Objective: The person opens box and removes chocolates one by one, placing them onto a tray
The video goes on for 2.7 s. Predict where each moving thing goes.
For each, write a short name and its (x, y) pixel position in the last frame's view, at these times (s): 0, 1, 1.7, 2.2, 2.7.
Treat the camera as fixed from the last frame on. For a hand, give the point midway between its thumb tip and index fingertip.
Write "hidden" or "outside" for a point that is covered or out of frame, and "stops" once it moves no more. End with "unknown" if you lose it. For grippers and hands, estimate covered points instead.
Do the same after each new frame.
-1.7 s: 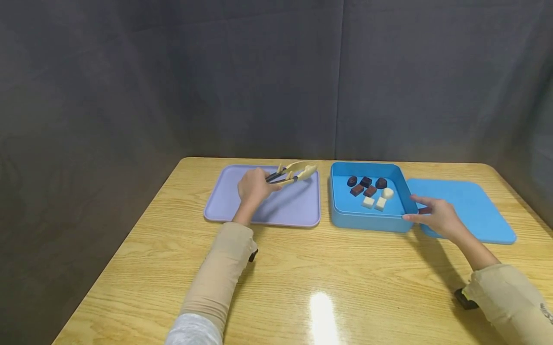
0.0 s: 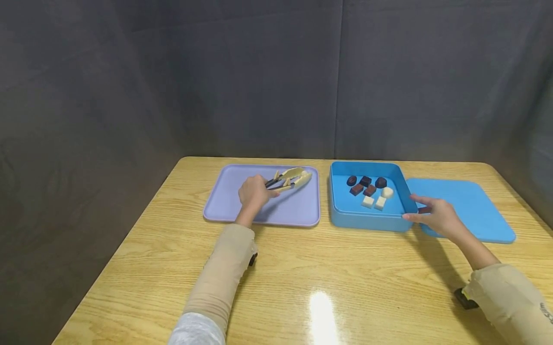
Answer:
cream-tipped tongs: (282, 181) (282, 174) (291, 170) (304, 174) (319, 184)
left hand: (276, 189) (275, 187) (283, 183) (292, 187) (303, 187)

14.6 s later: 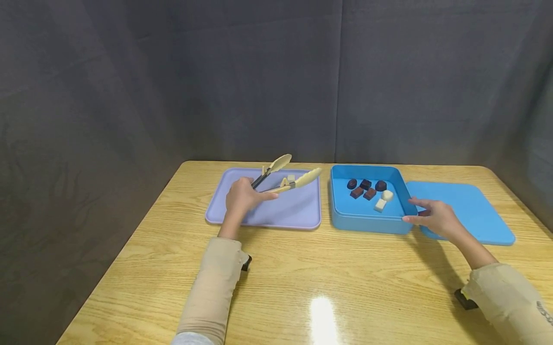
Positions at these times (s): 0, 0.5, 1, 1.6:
cream-tipped tongs: (278, 178) (287, 181) (296, 185) hidden
left hand: (269, 193) (279, 194) (288, 194) unknown

